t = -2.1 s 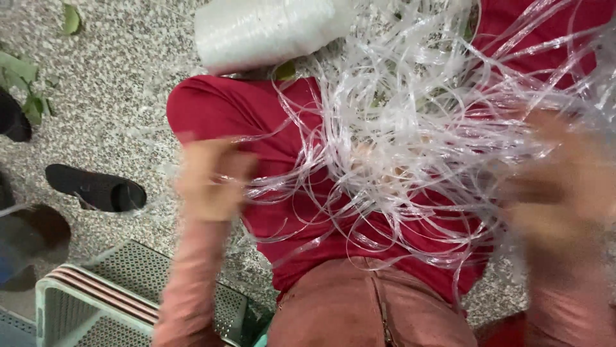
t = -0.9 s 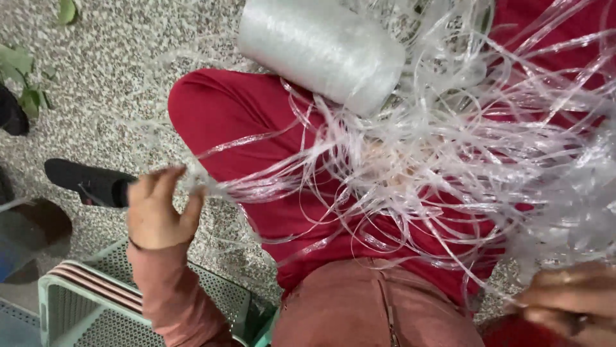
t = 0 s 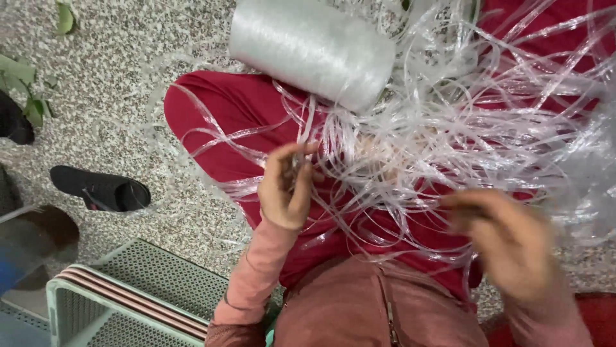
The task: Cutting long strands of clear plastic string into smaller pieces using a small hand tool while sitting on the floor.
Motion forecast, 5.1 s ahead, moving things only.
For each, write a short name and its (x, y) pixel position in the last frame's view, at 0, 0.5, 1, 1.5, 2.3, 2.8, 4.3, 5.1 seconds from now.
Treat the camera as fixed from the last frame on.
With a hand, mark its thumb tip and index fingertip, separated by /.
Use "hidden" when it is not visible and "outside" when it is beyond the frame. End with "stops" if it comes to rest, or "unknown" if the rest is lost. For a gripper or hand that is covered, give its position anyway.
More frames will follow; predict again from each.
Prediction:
spool of clear plastic string: (312, 50) (312, 50) (312, 50) (325, 6) hidden hidden hidden hidden
clear plastic string strands: (356, 159) (324, 156) (330, 154) (329, 149) (352, 155) (358, 167) (374, 173) (369, 172)
small dark thread snips: hidden hidden hidden (396, 108) (405, 196) (425, 193) (421, 201) (405, 213)
left hand: (310, 164)/(307, 143) (309, 190)/(312, 158) (323, 203)/(320, 165) (316, 199)/(322, 180) (360, 179)/(374, 175) (355, 183)/(360, 196) (353, 197)/(365, 197) (371, 211)/(366, 212)
right hand: (465, 222)/(445, 201) (320, 180)/(327, 194) (339, 169)/(340, 189) (326, 125)/(339, 139) (373, 196)/(369, 193) (387, 202)/(388, 186) (388, 207)/(393, 215) (391, 199)/(393, 192)

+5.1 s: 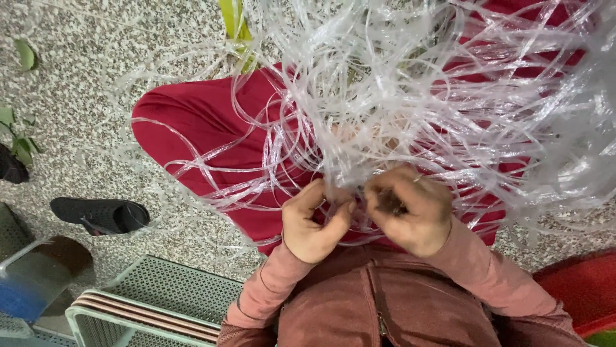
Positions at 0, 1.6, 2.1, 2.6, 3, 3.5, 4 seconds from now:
clear plastic string strands: (346, 164) (344, 141) (343, 101) (371, 98) (356, 96) (360, 32) (364, 37)
small dark thread snips: (389, 200) hidden hidden hidden outside outside outside
left hand: (353, 205)/(349, 206) (185, 200)/(231, 185) (3, 201)/(9, 183) (92, 42)/(76, 23) outside outside outside
right hand: (373, 189)/(374, 181) outside/(600, 189) unknown

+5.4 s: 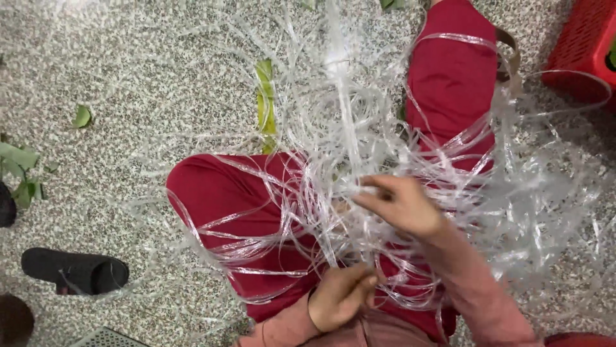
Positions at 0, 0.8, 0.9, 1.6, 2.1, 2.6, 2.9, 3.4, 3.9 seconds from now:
clear plastic string strands: (348, 183) (330, 194) (327, 197) (342, 219) (339, 216) (348, 202) (342, 209) (344, 223) (346, 218)
small dark thread snips: (383, 194) (362, 278) (364, 281) hidden hidden (374, 212) (375, 236) (384, 229) (378, 241)
left hand: (370, 281)/(382, 284) (310, 121)/(320, 114) (312, 131)/(313, 116) (338, 252)/(342, 219) (333, 259)/(338, 227) (340, 264)/(346, 244) (338, 222)/(335, 221) (322, 223)/(326, 221) (349, 242)/(347, 239)
right hand: (359, 200)/(358, 184) (345, 278)/(346, 275) (352, 284)/(348, 276) (353, 237)/(362, 259) (348, 238)/(356, 259) (353, 221)/(355, 227) (350, 236)/(351, 238) (361, 232)/(360, 236) (358, 237)/(358, 236)

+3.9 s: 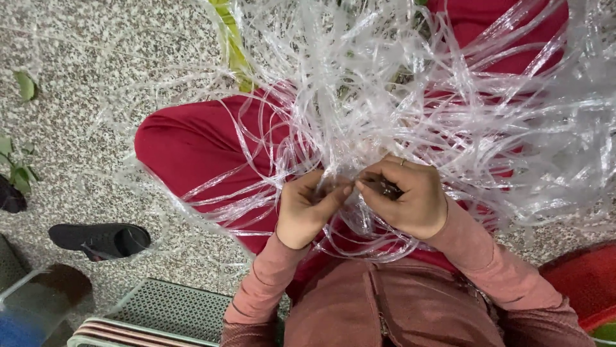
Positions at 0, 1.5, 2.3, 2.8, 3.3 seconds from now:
clear plastic string strands: (345, 164) (346, 164) (356, 160) (342, 106) (365, 127)
small dark thread snips: (385, 187) (392, 188) (395, 214) (407, 224) (561, 186)
left hand: (352, 192)/(349, 188) (350, 204)/(344, 194) (336, 139)/(363, 125) outside (141, 57)/(157, 51)
right hand: (361, 185)/(361, 184) (369, 186)/(372, 185) (362, 214)/(357, 210) (377, 226)/(370, 213) (509, 207)/(504, 207)

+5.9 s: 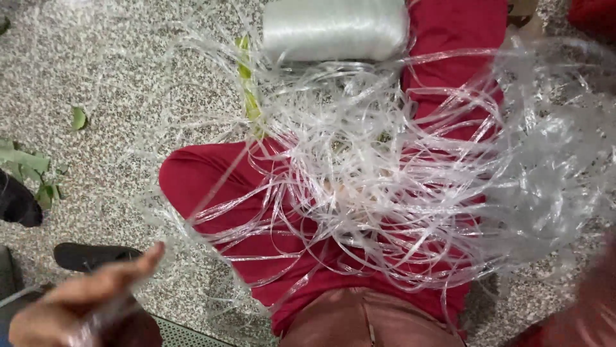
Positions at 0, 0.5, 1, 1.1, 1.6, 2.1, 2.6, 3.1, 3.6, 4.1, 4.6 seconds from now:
clear plastic string strands: (337, 164) (297, 151) (269, 179) (278, 175) (312, 146) (335, 175) (326, 185) (341, 179) (339, 181) (337, 172) (315, 172)
small dark thread snips: hidden (361, 38) (298, 120) (306, 125) (347, 150) (427, 151) (365, 196) (458, 178) (382, 258) (432, 120) (302, 97)
right hand: (549, 210)/(542, 185) (363, 53)/(348, 27) (275, 138)/(267, 121) (280, 143)/(274, 139) (333, 165)/(320, 165) (401, 158)/(384, 156) (347, 204)/(340, 202) (423, 173)/(418, 185) (353, 254)/(348, 247) (417, 121)/(418, 105) (305, 97)/(310, 93)

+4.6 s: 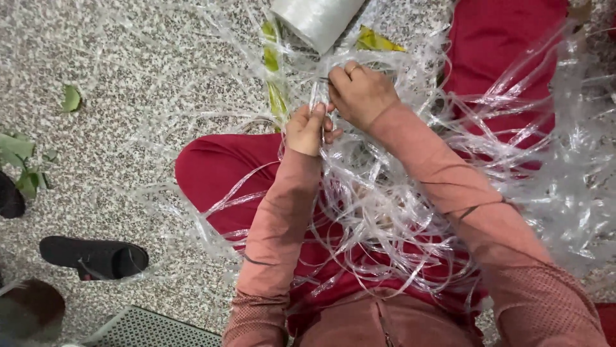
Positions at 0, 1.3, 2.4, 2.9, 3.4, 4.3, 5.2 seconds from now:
clear plastic string strands: (337, 164) (326, 155) (376, 149) stops
small dark thread snips: (329, 81) (355, 169) hidden hidden hidden (488, 189) (449, 307)
clear jug with blue lid: (27, 311) (27, 311) outside outside (41, 265) (65, 258) outside
black slide slipper: (94, 258) (94, 258) (94, 258) (94, 258) (150, 252) (166, 283) (166, 283)
left hand: (319, 106)/(329, 107) (282, 96)/(301, 90) (18, 304)/outside (16, 324)/outside (95, 279)/(66, 282) (122, 277)/(138, 259) (381, 328)/(388, 311)
right hand: (332, 81)/(339, 77) (334, 174)/(336, 162) unknown

